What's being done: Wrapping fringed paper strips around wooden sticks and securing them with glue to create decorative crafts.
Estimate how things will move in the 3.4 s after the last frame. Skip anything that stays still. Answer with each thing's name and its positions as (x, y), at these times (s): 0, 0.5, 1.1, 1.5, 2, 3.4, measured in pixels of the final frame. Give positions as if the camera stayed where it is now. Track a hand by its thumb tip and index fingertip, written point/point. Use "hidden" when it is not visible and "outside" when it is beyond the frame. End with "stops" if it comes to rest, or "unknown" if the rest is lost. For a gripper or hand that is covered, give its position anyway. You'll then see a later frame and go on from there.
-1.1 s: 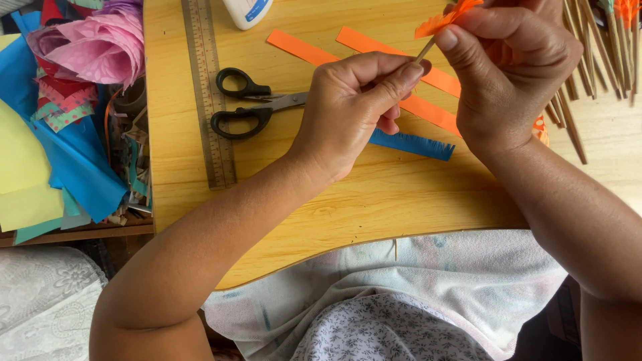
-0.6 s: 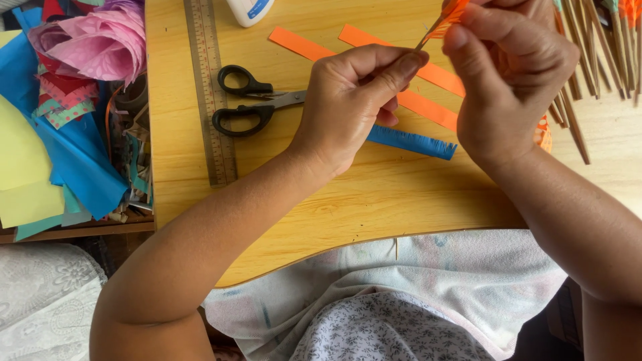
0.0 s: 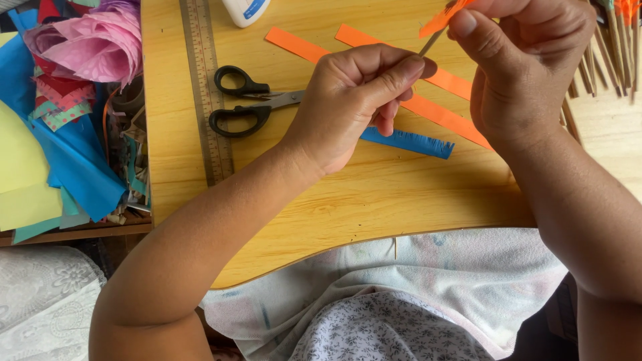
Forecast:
orange fringed paper strip: (446, 16) (458, 15) (462, 25) (461, 25) (466, 24) (459, 19)
left hand: (417, 64)/(428, 73) (420, 66)/(425, 67) (419, 63)/(424, 59) (416, 63)/(422, 56) (418, 63)/(426, 59) (420, 66)/(424, 65)
right hand: (455, 14)/(466, 17) (461, 17)/(461, 23) (473, 26)/(466, 18) (465, 25)/(462, 15) (457, 32)/(460, 14) (447, 28)/(459, 22)

